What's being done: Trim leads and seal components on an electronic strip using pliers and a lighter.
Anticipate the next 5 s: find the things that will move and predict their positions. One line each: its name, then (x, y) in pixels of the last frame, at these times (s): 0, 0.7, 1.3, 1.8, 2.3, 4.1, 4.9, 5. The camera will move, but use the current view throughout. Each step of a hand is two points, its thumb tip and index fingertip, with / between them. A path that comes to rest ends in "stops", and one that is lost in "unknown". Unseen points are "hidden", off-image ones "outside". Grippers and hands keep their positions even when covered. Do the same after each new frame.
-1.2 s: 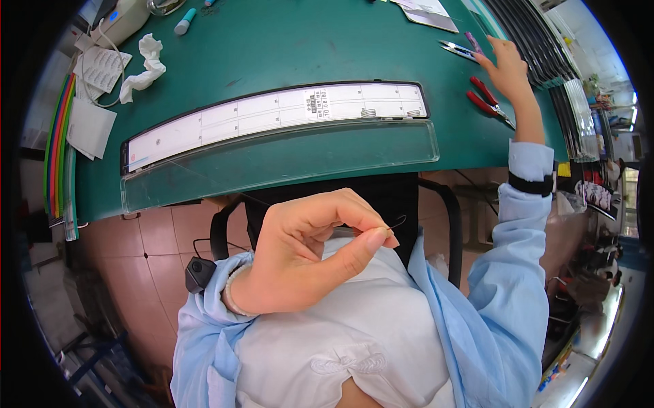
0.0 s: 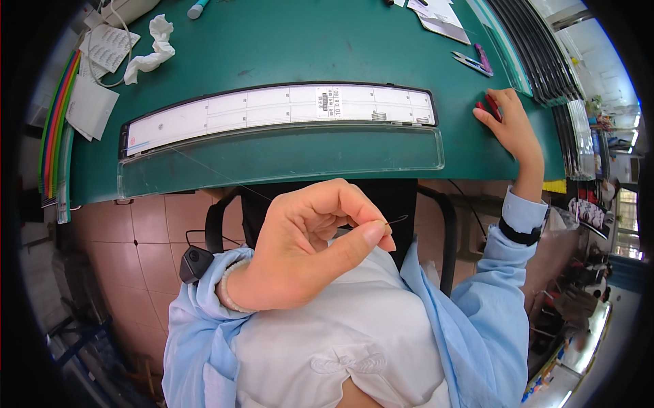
red-handled pliers: (493, 110) (512, 135) (482, 175) (483, 190) (504, 104) (489, 117) (481, 133) (482, 137)
small metal hook with thin line: (399, 219) (385, 194) (389, 193) (391, 191) (439, 102) hidden (432, 101) (435, 104)
left hand: (371, 229)/(375, 231) (364, 203)/(367, 205) (371, 199)/(368, 205) (371, 210)/(373, 205) (359, 159)/(355, 91) (426, 187)/(413, 114) unknown
right hand: (474, 114)/(489, 92) (571, 155)/(580, 82) (613, 202)/(547, 75) (613, 251)/(559, 139) (584, 120)/(531, 59) (547, 100)/(501, 64) (554, 114)/(507, 67) (557, 120)/(509, 69)

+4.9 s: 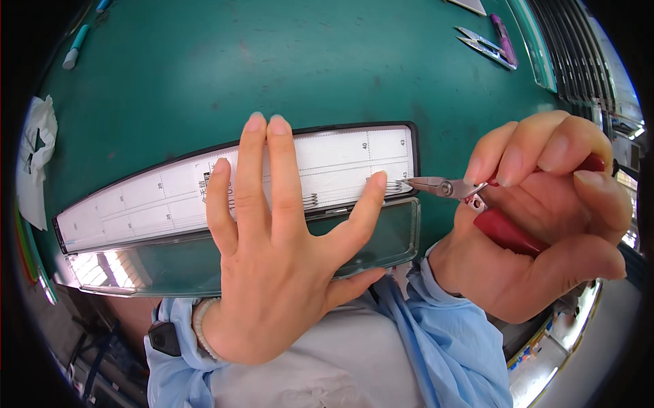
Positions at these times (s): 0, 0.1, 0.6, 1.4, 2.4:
red-handled pliers: (488, 201) (488, 213) (488, 218) (479, 205) (448, 220)
small metal hook with thin line: (404, 182) (407, 192) (411, 191) (397, 186) (372, 188)
right hand: (610, 302)/(603, 179) (604, 319)/(605, 196) (595, 335)/(613, 219) (599, 301)/(607, 188) (569, 342)/(586, 248)

